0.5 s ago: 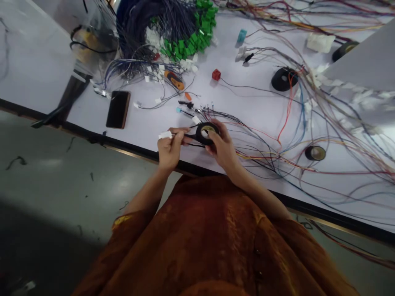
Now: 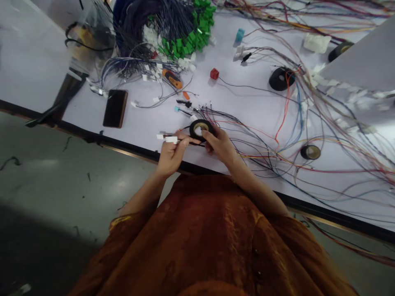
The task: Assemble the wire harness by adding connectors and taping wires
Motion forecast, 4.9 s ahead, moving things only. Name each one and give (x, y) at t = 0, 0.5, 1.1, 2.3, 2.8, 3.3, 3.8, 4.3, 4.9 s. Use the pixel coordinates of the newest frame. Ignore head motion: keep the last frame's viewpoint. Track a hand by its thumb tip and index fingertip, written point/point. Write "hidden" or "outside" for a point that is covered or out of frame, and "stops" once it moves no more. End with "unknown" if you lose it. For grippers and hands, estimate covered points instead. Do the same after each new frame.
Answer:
black tape roll: (202, 131) (198, 129) (212, 131) (208, 137) (211, 144) (236, 117) (259, 92) stops
multicolored wire harness with taped branches: (238, 153) (227, 148) (232, 148) (231, 149) (231, 149) (225, 147) (226, 145) (223, 150) (221, 147)
left hand: (190, 140)/(193, 145) (171, 127)/(178, 135) (179, 132)/(186, 137) (201, 150)/(203, 149) (203, 142)/(201, 143) (193, 137)/(192, 141) (188, 137)/(186, 140) (184, 133)/(187, 133) (182, 141)/(187, 143)
right hand: (200, 127)/(201, 131) (226, 143)/(227, 149) (212, 130)/(212, 122) (206, 146)/(206, 140) (207, 152)/(203, 141) (191, 176)/(194, 182) (203, 126)/(204, 127) (194, 138)/(196, 142) (202, 131)/(202, 135)

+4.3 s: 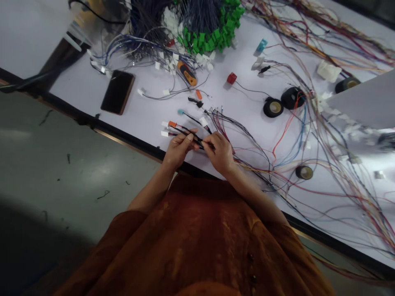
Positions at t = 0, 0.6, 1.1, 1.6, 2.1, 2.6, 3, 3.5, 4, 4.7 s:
multicolored wire harness with taped branches: (232, 160) (229, 156) (232, 155) (233, 157) (233, 157) (230, 155) (225, 152) (222, 153) (221, 152) (219, 153)
left hand: (195, 136)/(197, 136) (192, 143)/(194, 145) (192, 144)/(193, 148) (195, 142)/(196, 144) (193, 137)/(195, 143) (215, 111)/(215, 118) (199, 128)/(201, 136) (209, 140)/(210, 147) (210, 140)/(213, 147) (207, 137)/(214, 144)
right hand: (203, 142)/(204, 147) (212, 136)/(211, 140) (214, 137)/(219, 136) (218, 132)/(222, 130) (237, 116)/(230, 123) (230, 117)/(226, 122) (206, 141)/(209, 148) (199, 124)/(202, 130) (196, 118)/(200, 125) (195, 121)/(202, 127)

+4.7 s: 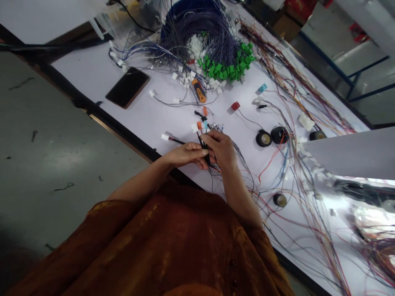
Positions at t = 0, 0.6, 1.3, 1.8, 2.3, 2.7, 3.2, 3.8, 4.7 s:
black tape roll: (264, 138) (264, 138) (264, 138) (264, 138) (261, 138) (219, 142) (209, 157) (218, 140) (214, 146)
multicolored wire harness with taped branches: (216, 169) (216, 169) (225, 174) (223, 169) (224, 170) (223, 168) (224, 174) (229, 172) (231, 172)
left hand: (209, 152)/(212, 159) (209, 153)/(211, 159) (201, 153)/(203, 153) (195, 142)/(191, 143) (195, 141)/(192, 141) (200, 139)/(196, 142) (204, 136)/(197, 143) (209, 146)/(205, 148) (213, 137)/(203, 138)
right hand: (201, 135)/(205, 142) (202, 136)/(199, 140) (204, 157)/(201, 163) (210, 160)/(206, 161) (268, 141)/(272, 139) (225, 137)/(223, 134) (206, 158)/(208, 146) (223, 139)/(222, 137) (211, 174)/(208, 164)

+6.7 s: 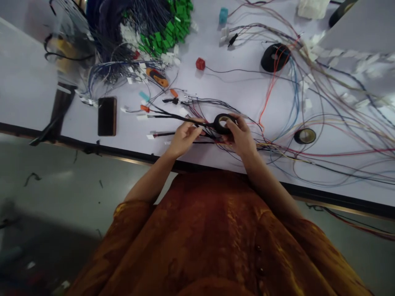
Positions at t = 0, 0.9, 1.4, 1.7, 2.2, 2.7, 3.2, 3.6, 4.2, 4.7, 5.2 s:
black tape roll: (224, 124) (203, 125) (222, 131) (215, 143) (204, 138) (218, 137) (195, 131) (221, 129) (223, 140) (210, 149) (202, 137)
multicolored wire harness with taped branches: (223, 139) (225, 140) (226, 143) (228, 144) (228, 145) (229, 144) (226, 144) (225, 143) (231, 146) (230, 149) (225, 148)
left hand: (202, 129)/(201, 125) (211, 135)/(209, 140) (206, 132)/(205, 133) (207, 123)/(202, 129) (212, 124)/(205, 131) (206, 126)/(202, 133) (208, 138)/(209, 141) (198, 133)/(199, 137) (209, 133)/(207, 137) (216, 132)/(212, 138) (209, 151)/(217, 146)
right hand: (226, 121)/(229, 117) (214, 131)/(214, 128) (221, 129)/(225, 120) (212, 146)/(217, 130) (200, 146)/(210, 137) (225, 132)/(218, 131) (214, 138)/(213, 135) (218, 126)/(219, 118) (221, 143)/(225, 126) (208, 153)/(214, 142) (221, 138)/(220, 133)

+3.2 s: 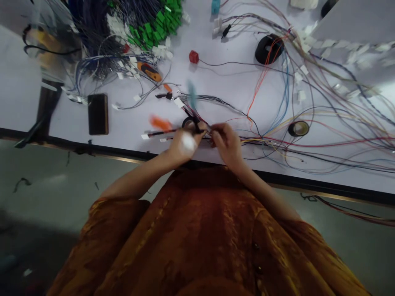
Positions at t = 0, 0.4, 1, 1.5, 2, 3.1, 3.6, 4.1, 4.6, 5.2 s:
black tape roll: (191, 126) (216, 124) (220, 134) (207, 144) (198, 132) (219, 136) (232, 112) (248, 86) stops
multicolored wire harness with taped branches: (222, 137) (221, 137) (227, 140) (227, 142) (222, 142) (225, 141) (219, 139) (211, 137) (213, 138) (218, 140)
left hand: (204, 132)/(205, 135) (194, 128)/(195, 132) (205, 127)/(203, 132) (212, 127)/(208, 132) (206, 146)/(213, 140) (206, 130)/(203, 132) (207, 132)/(203, 134) (196, 131)/(199, 130) (191, 127)/(190, 136) (200, 137)/(202, 134)
right hand: (210, 132)/(209, 129) (213, 120)/(215, 111) (217, 137)/(221, 120) (205, 147)/(210, 136) (217, 131)/(216, 127) (220, 136)/(215, 125) (204, 146)/(203, 149) (217, 103)/(219, 100) (202, 135)/(203, 138) (370, 149)/(394, 139)

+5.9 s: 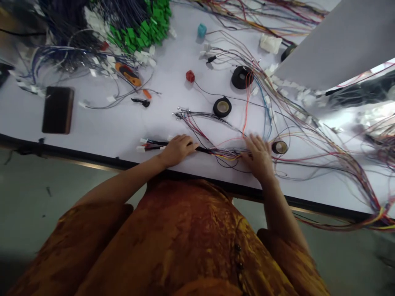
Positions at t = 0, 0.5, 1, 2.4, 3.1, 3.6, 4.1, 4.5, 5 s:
single pink wire: hidden hidden hidden hidden hidden (207, 147) (208, 158) (148, 152) (200, 176)
left hand: (195, 150)/(198, 146) (182, 147)/(192, 143) (188, 157)/(192, 140) (191, 155)/(191, 138) (191, 154)/(190, 139) (209, 160)/(214, 160) (190, 158)/(190, 152) (82, 109)/(85, 123) (153, 138)/(156, 143)

